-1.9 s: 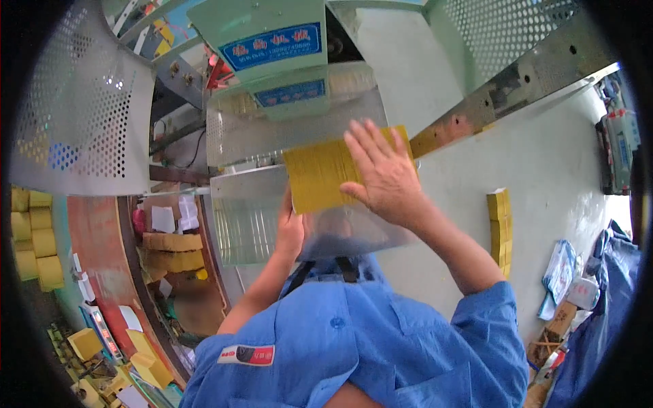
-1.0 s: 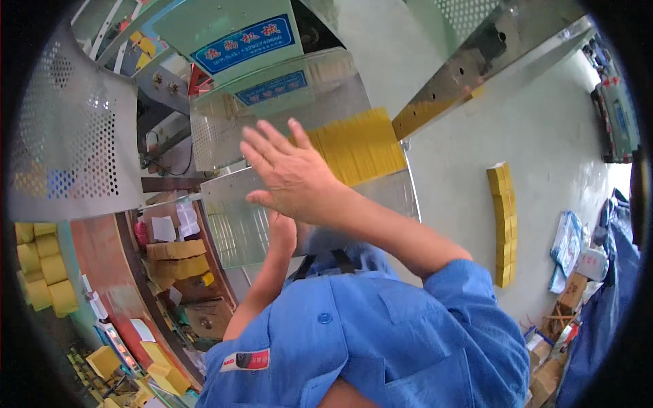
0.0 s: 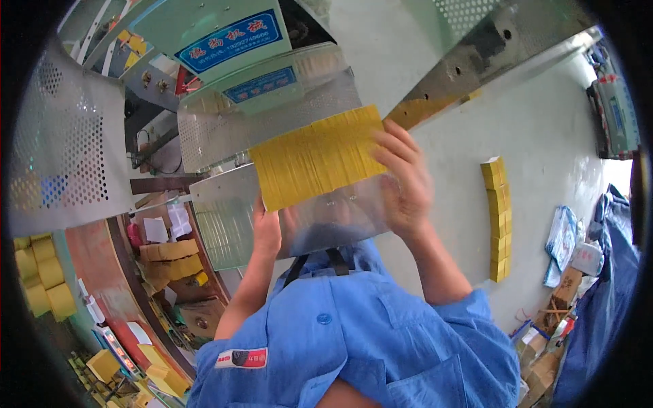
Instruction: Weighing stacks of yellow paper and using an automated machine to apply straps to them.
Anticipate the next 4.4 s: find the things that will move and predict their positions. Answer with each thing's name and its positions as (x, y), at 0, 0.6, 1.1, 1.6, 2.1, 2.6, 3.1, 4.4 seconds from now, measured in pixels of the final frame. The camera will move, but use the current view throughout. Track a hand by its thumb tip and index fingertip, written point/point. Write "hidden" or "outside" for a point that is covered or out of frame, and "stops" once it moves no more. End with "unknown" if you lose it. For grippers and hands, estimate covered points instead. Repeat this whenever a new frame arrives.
yellow paper stack: (319, 158) (315, 158) (314, 189) (312, 187) (303, 147) (304, 141) (302, 139) (308, 133)
left hand: (271, 196)/(273, 185) (262, 199)/(265, 184) (254, 193)/(269, 195) (248, 198)/(266, 185) (247, 161)/(261, 147) (251, 152)/(260, 136) (254, 157)/(259, 140) (261, 149)/(269, 135)
right hand: (377, 172)/(375, 145) (381, 179)/(376, 154) (365, 183)/(363, 168) (371, 176)/(363, 162) (358, 142)/(352, 118) (361, 132)/(355, 112) (363, 128)/(350, 110) (362, 126)/(345, 115)

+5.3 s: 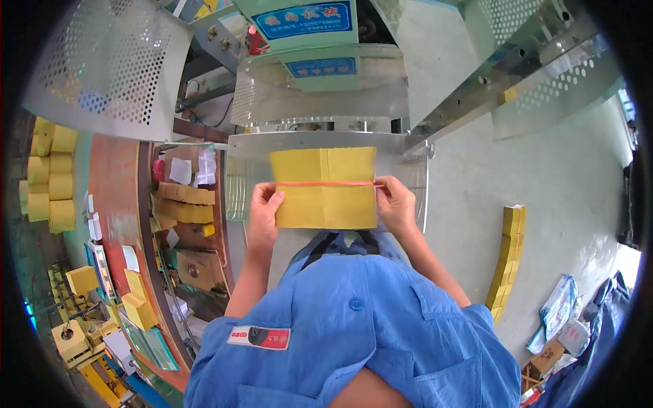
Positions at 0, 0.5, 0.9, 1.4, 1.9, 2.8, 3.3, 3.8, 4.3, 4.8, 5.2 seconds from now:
yellow paper stack: (324, 188) (321, 187) (322, 188) (336, 199) (356, 210) (502, 303) (542, 251) (532, 227) (524, 224) stops
left hand: (280, 192)/(277, 187) (286, 193)/(279, 189) (277, 188)/(275, 186) (288, 180)/(299, 182) (303, 194)/(311, 188) (507, 265)/(500, 266) (541, 220)/(533, 225) (530, 204)/(522, 211) (523, 202)/(515, 208) (508, 215)/(503, 209) (532, 231)/(528, 233)
right hand: (380, 188)/(378, 181) (384, 188)/(382, 182) (383, 190)/(380, 185) (390, 193)/(384, 189) (390, 209)/(384, 204) (489, 311)/(490, 305) (527, 268)/(526, 263) (524, 244)/(521, 238) (518, 240)/(513, 235) (506, 255)/(503, 252) (532, 245)/(529, 240)

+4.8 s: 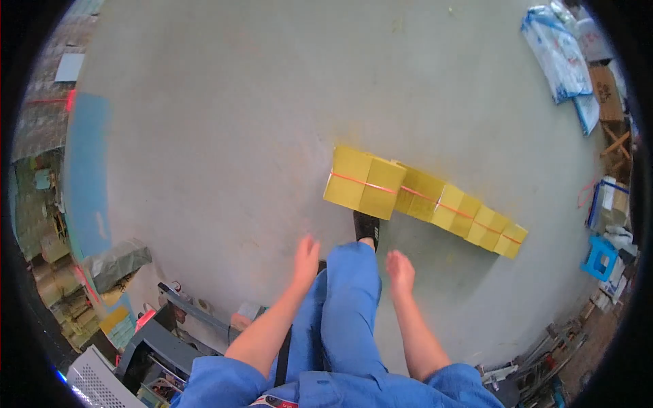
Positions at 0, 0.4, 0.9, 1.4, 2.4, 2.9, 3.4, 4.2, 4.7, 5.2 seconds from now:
left hand: (315, 243)/(308, 237) (278, 382)/(287, 375) outside outside outside outside outside outside outside outside
right hand: (399, 254)/(392, 251) (318, 373)/(309, 366) outside outside outside outside outside outside outside outside

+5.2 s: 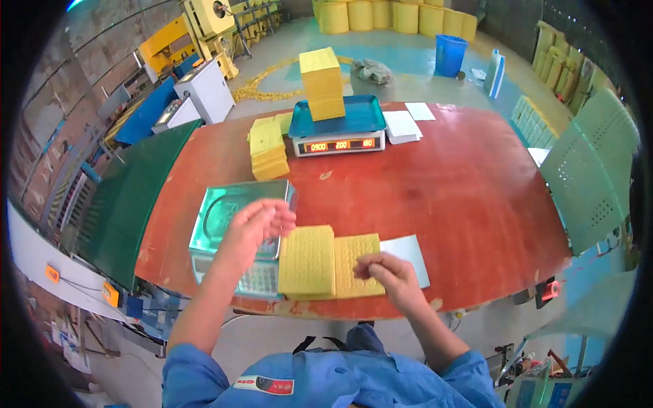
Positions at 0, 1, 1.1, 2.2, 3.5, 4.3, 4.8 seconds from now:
yellow paper stack: (322, 85) (316, 85) (317, 85) (354, 106) (476, 260) (470, 263) (466, 260)
left hand: (271, 209)/(286, 208) (298, 66)/(301, 75) (300, 68)/(303, 77) (325, 96)/(334, 98) (450, 232)/(452, 235) (442, 235)/(455, 233) (423, 250)/(432, 243)
right hand: (371, 269)/(360, 265) (344, 107)/(341, 106) (345, 105)/(340, 106) (403, 111)/(396, 115) (524, 272)/(517, 264) (520, 279)/(518, 266) (511, 281)/(514, 277)

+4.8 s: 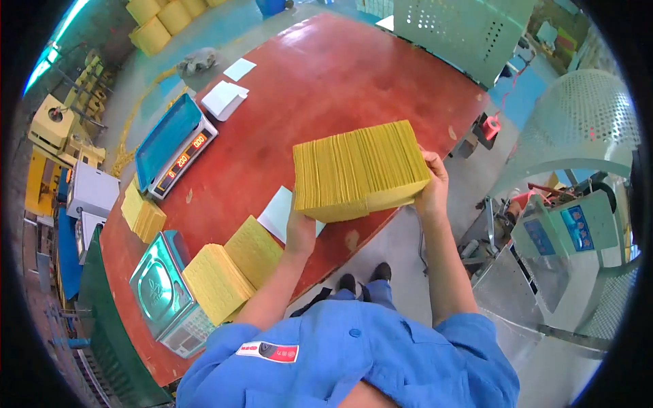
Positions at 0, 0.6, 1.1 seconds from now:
yellow paper stack: (358, 170) (381, 193) (499, 303)
left hand: (299, 198)/(307, 182) (338, 211)/(345, 197) (469, 282)/(476, 272)
right hand: (418, 161)/(417, 157) (443, 206)/(436, 188) (512, 328)/(517, 316)

